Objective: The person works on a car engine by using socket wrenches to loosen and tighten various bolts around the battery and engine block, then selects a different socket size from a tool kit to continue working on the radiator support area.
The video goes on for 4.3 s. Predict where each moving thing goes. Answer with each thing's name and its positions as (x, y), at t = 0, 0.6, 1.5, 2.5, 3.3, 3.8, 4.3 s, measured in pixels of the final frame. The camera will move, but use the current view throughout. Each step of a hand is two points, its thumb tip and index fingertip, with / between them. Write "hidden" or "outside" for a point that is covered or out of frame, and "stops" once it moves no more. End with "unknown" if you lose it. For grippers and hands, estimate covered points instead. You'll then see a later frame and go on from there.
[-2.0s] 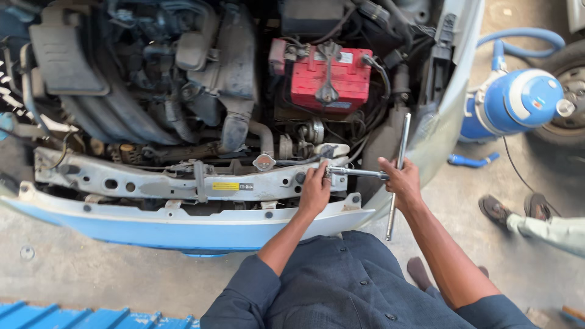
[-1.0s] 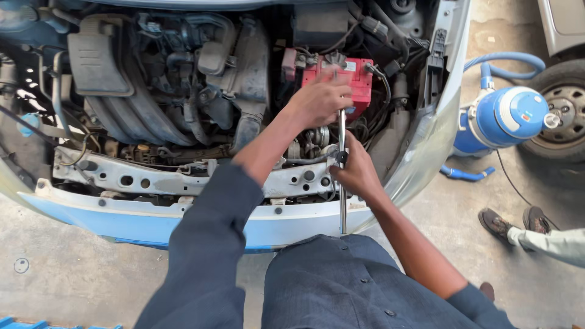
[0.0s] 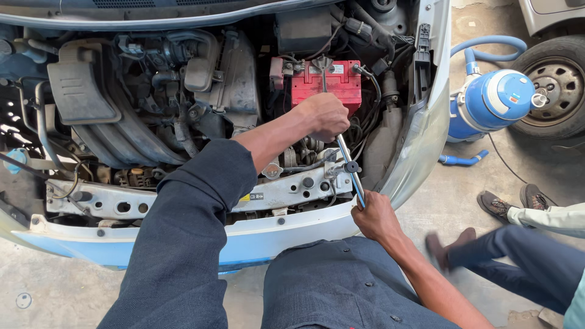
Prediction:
chrome T-handle socket wrench: (351, 167) (353, 159) (342, 154) (352, 163) (357, 157) (367, 155) (367, 157)
left hand: (326, 130)/(323, 128) (321, 175)/(308, 178) (341, 181)/(339, 155) (358, 188)/(340, 159) (357, 169)/(352, 168) (352, 167)/(354, 156) (355, 166)/(352, 167)
right hand: (359, 207)/(364, 212) (385, 139)/(385, 145) (359, 170)/(343, 154) (363, 170)/(344, 159) (368, 174)/(352, 149) (353, 157)/(373, 155) (375, 159)/(363, 150)

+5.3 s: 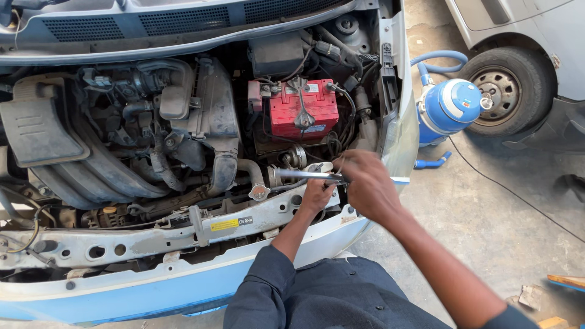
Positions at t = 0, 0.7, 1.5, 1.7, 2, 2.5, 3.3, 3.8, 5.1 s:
chrome T-handle socket wrench: (338, 177) (345, 183) (337, 172) (335, 175) (332, 171) (346, 182) (342, 192) (352, 192) (416, 215)
left hand: (334, 185)/(335, 182) (333, 189)/(333, 186) (332, 180)/(331, 176) (330, 180)/(334, 173) (333, 189)/(336, 184) (337, 182)/(331, 182) (339, 193)/(330, 183) (326, 193)/(320, 178) (314, 191)/(316, 188)
right hand: (357, 180)/(339, 162) (330, 190)/(340, 173) (341, 167)/(352, 172) (324, 171)/(339, 164) (339, 190)/(329, 171) (350, 177)/(373, 153) (353, 193)/(330, 197) (353, 187)/(340, 193) (409, 225)/(407, 219)

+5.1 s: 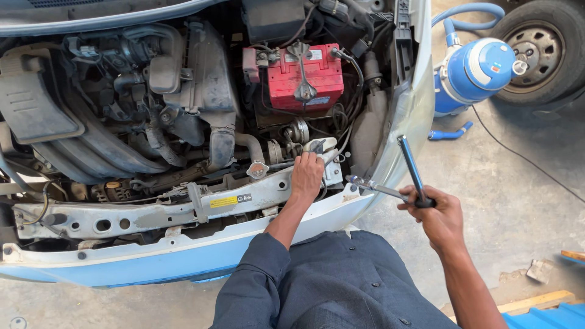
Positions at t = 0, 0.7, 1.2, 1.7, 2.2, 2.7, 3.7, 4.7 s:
chrome T-handle socket wrench: (420, 198) (395, 188) (385, 177) (380, 167) (360, 172) (360, 171) (363, 175) (368, 176)
left hand: (315, 168)/(317, 165) (335, 180)/(336, 166) (331, 179)/(333, 172) (335, 184)/(334, 169) (360, 175)/(354, 174) stops
right hand: (411, 209)/(409, 203) (393, 193)/(383, 191) (389, 190)/(374, 182) (372, 180)/(370, 170) (354, 183)/(357, 176) (366, 180)/(361, 170) (382, 185)/(360, 168) (382, 175)/(364, 173)

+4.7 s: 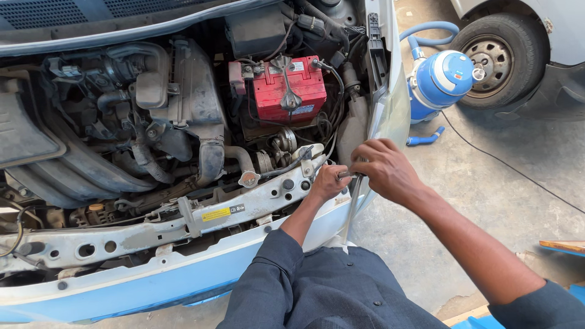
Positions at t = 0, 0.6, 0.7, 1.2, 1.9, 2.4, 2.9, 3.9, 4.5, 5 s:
right hand: (372, 169)/(355, 169) (369, 177)/(348, 172) (368, 178)/(349, 176) (364, 173)/(349, 164) (372, 172)/(352, 172) (372, 172)/(354, 169) (362, 175)/(352, 162) (360, 183)/(360, 164) (358, 178)/(368, 154) (368, 170)/(391, 141)

